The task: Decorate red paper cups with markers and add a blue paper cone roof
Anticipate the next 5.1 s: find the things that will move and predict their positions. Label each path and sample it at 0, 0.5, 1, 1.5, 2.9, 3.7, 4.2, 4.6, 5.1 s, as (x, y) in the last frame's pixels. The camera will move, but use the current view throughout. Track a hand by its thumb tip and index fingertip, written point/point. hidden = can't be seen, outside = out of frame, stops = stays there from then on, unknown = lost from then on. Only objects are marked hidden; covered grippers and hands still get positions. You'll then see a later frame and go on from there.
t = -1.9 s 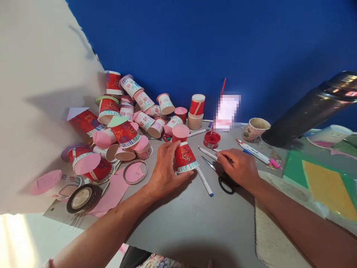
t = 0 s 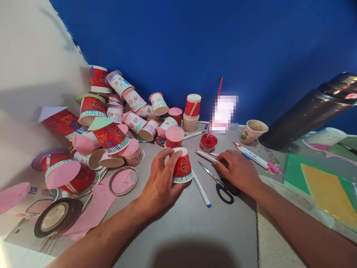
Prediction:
red paper cup with marker drawings: (181, 166) (184, 166) (185, 161) (186, 166) (174, 155) (187, 166) (191, 179) stops
left hand: (184, 178)/(182, 152) (176, 178)/(185, 153) (182, 177)/(174, 145) (182, 189)/(182, 151) (169, 170)/(171, 140) (176, 180)/(187, 153) (171, 181)/(178, 154) (163, 170)/(163, 175) (164, 171)/(164, 178)
right hand: (215, 161)/(217, 164) (229, 147)/(229, 152) (231, 146)/(232, 152) (213, 174)/(218, 136) (197, 193)/(195, 181) (205, 175)/(204, 173) stops

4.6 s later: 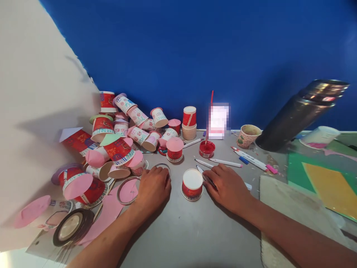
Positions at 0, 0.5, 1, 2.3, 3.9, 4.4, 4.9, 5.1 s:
plastic pack of colored paper: (324, 186) (324, 186) (324, 186) (324, 175) hidden hidden (335, 198) (327, 232)
left hand: (167, 178)/(167, 183) (167, 179)/(168, 185) (166, 203)/(169, 205) outside outside unknown
right hand: (206, 179)/(204, 177) (205, 179)/(204, 178) (217, 166)/(214, 169) (327, 185)/outside unknown

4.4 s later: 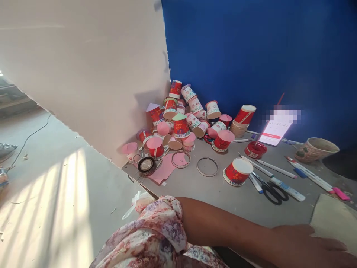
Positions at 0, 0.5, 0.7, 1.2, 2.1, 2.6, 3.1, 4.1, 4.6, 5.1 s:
plastic pack of colored paper: hidden outside outside (332, 206) outside (341, 183) (348, 197) (336, 201) (328, 200) (334, 206)
blue paper sheet: hidden hidden hidden hidden hidden (344, 187) (351, 201) (339, 199) (333, 192) (333, 206)

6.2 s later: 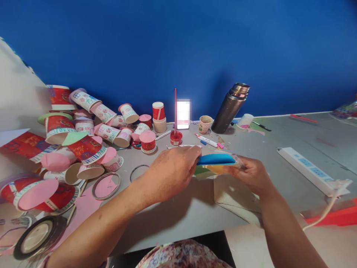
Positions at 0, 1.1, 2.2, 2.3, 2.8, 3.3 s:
red paper cup with marker drawings: (164, 159) (164, 159) (180, 155) (186, 151) (189, 148) (189, 148)
plastic pack of colored paper: (216, 167) hidden (254, 153) stops
blue paper sheet: (216, 159) (180, 199) (174, 214) (178, 207) (177, 196) (173, 193)
thin metal ring: (140, 173) (140, 173) (140, 173) (140, 173) (143, 176) (169, 170)
left hand: (193, 160)/(194, 167) (174, 176)/(168, 186) (164, 185)/(165, 184) (167, 181)/(168, 179) (142, 189)/(142, 189) (161, 185)/(165, 187)

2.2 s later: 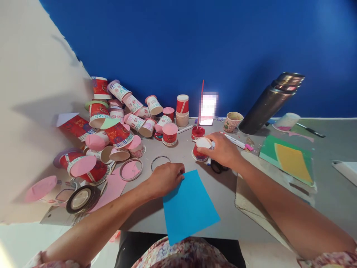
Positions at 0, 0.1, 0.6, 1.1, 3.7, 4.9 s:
red paper cup with marker drawings: (202, 150) (208, 146) (211, 144) stops
blue paper sheet: (190, 206) (195, 201) (195, 191) (191, 188) (188, 185) (188, 185)
thin metal ring: (161, 164) (161, 164) (163, 164) (190, 161) (194, 160) (196, 162)
left hand: (182, 176)/(183, 176) (186, 173)/(187, 172) (161, 176)/(161, 177) (179, 176)/(183, 179) (187, 175)/(190, 179) (185, 180)/(189, 181)
right hand: (198, 148)/(201, 142) (202, 144)/(208, 140) (196, 195)/(195, 186) (190, 198)/(188, 200) (189, 213)/(185, 212) (192, 208)/(191, 208)

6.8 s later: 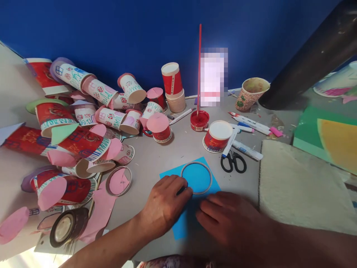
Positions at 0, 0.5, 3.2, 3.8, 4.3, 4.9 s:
right hand: (210, 217)/(210, 228) (206, 217)/(207, 227) (205, 214)/(208, 225) (206, 218)/(207, 223) (201, 209)/(205, 215) (238, 140)/(229, 136)

